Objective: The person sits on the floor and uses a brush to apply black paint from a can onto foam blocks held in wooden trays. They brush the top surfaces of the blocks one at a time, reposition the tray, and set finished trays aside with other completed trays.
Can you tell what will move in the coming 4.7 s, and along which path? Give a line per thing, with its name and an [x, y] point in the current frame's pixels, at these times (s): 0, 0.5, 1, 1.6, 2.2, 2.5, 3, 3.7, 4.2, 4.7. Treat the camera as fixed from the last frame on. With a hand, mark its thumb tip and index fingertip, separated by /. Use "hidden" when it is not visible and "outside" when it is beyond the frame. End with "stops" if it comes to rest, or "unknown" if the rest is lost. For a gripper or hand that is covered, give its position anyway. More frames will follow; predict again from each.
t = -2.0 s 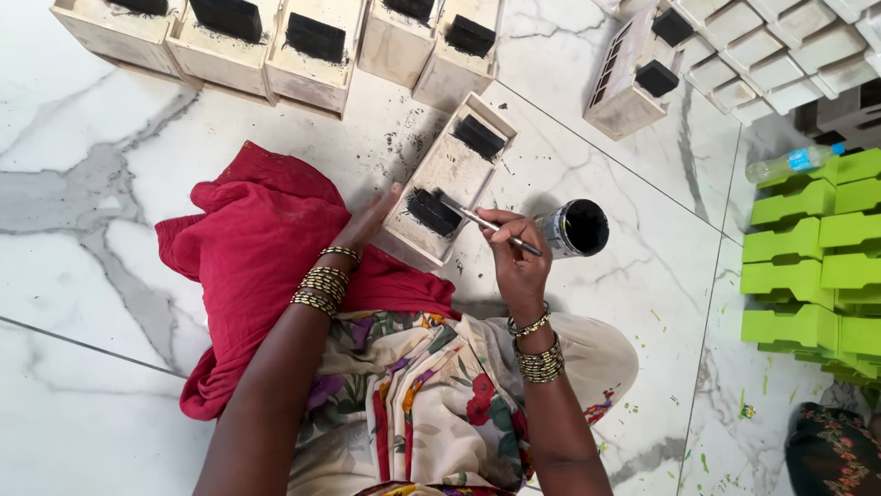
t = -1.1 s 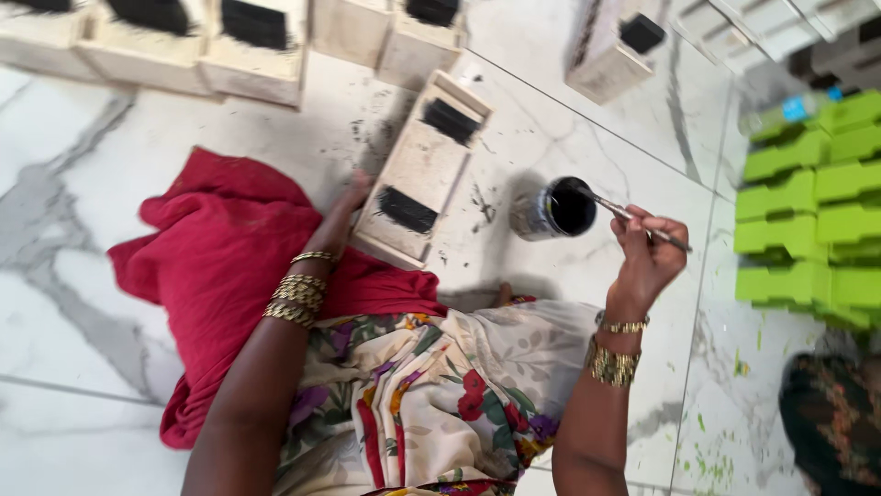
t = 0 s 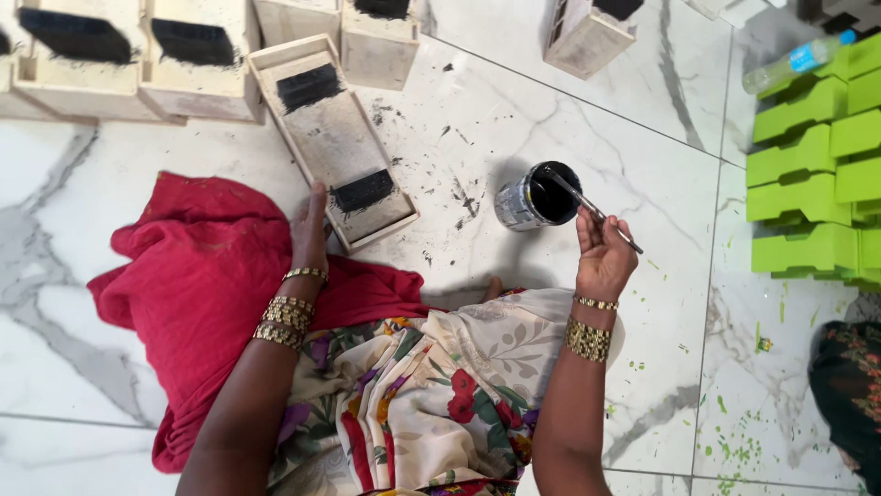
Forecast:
thin paintbrush: [596, 212] [465, 239] [437, 250] [457, 228] [435, 235] [449, 230] [428, 246] [462, 224] [443, 228] [388, 282]
cream tray with two black blocks: [333, 143] [340, 148] [346, 146] [349, 145] [348, 146] [347, 146] [349, 146] [350, 146] [351, 146] [359, 144]
left hand: [315, 189]/[323, 190] [329, 194]/[333, 200] [333, 191]/[339, 200] [337, 190]/[342, 204] [334, 190]/[341, 198] [335, 192]/[342, 200] [337, 192]/[344, 203] [339, 193]/[342, 205] [339, 191]/[344, 206] [322, 183]/[340, 188]
right hand: [611, 218]/[614, 219] [488, 244]/[495, 246] [451, 253]/[463, 257] [461, 232]/[468, 239] [444, 232]/[453, 239] [456, 229]/[465, 238] [437, 244]/[446, 248] [470, 223]/[480, 231] [450, 223]/[459, 230] [387, 298]/[386, 302]

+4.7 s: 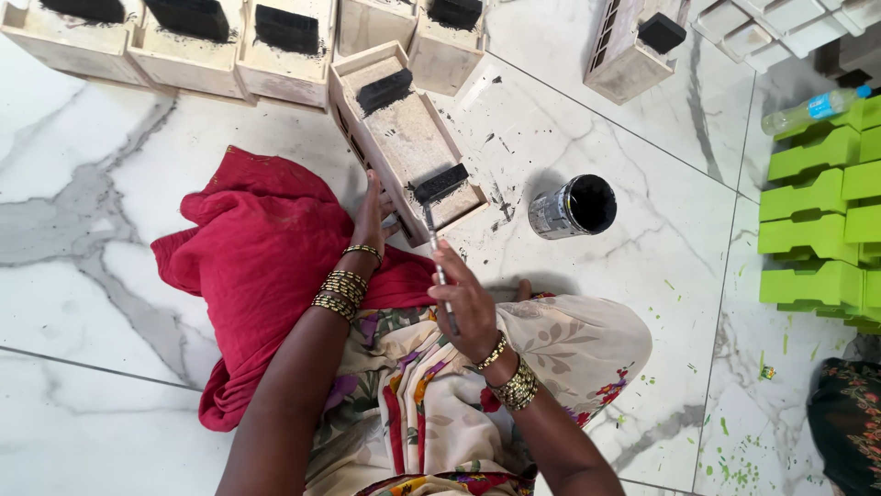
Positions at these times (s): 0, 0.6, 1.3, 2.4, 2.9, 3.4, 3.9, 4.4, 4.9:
thin paintbrush: [439, 269] [431, 251] [428, 246] [455, 249] [453, 252] [472, 217] [454, 219] [519, 224] [548, 235]
left hand: [370, 174]/[380, 183] [373, 173]/[387, 184] [371, 170]/[397, 189] [368, 172]/[391, 189] [380, 182]/[382, 195] [379, 183]/[385, 196] [383, 182]/[388, 195] [381, 183]/[382, 191] [395, 192]/[385, 191]
right hand: [436, 284]/[437, 286] [421, 274]/[427, 278] [422, 267]/[421, 269] [453, 265]/[455, 265] [451, 260]/[464, 265] [468, 223]/[470, 226] [461, 226]/[458, 234] [518, 224]/[535, 231] [548, 228]/[560, 238]

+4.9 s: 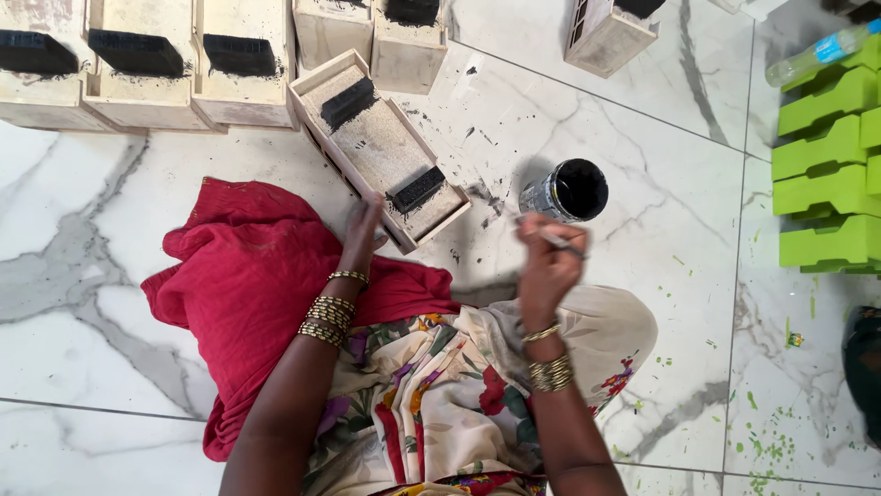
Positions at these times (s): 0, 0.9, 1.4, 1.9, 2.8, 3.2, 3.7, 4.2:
thin paintbrush: [534, 229] [599, 195] [616, 210] [619, 202] [451, 185] [459, 193] [444, 188] [414, 194]
cream tray with two black blocks: [379, 150] [382, 160] [378, 157] [383, 153] [421, 189] [418, 191] [410, 193] [417, 191]
left hand: [378, 201]/[372, 199] [376, 236]/[367, 199] [340, 214]/[327, 177] [358, 227]/[326, 212] [329, 187]/[319, 157] [320, 191]/[314, 164] [313, 180]/[323, 168] [317, 177]/[324, 162]
right hand: [533, 222]/[548, 231] [603, 193]/[610, 195] [626, 221]/[633, 219] [632, 215]/[632, 213] [454, 188]/[456, 187] [465, 200]/[470, 200] [449, 193]/[455, 191] [421, 202]/[418, 199]

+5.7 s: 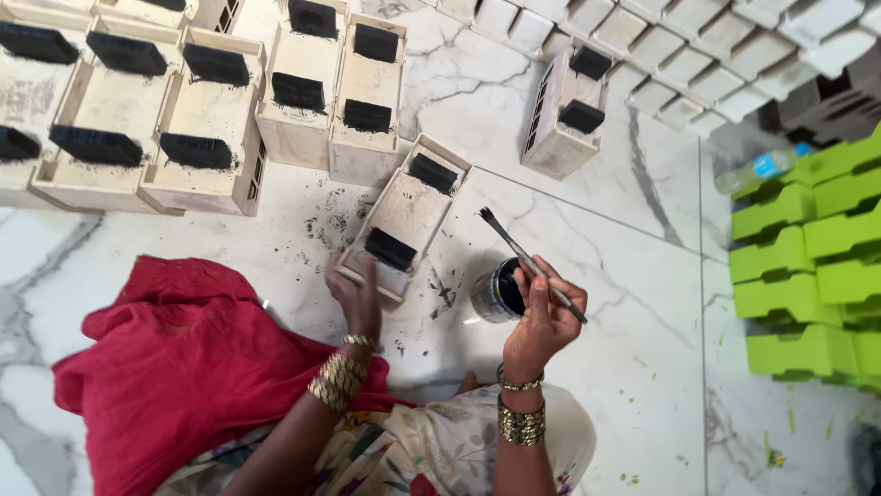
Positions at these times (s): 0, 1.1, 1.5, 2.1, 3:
thin paintbrush: [531, 265] [561, 275] [579, 285] [574, 284] [590, 316]
cream tray with two black blocks: [406, 218] [423, 97] stops
cream tray with two black blocks: [567, 110] [567, 110] [567, 110] [550, 139] [367, 239]
left hand: [373, 260]/[337, 257] [458, 161]/[374, 140] [528, 179]/[506, 132] [515, 180]/[516, 172] [320, 305]/[309, 274]
right hand: [542, 278]/[553, 280] [571, 293]/[582, 290] [593, 306]/[598, 306] [584, 299]/[591, 303] [593, 321]/[606, 323]

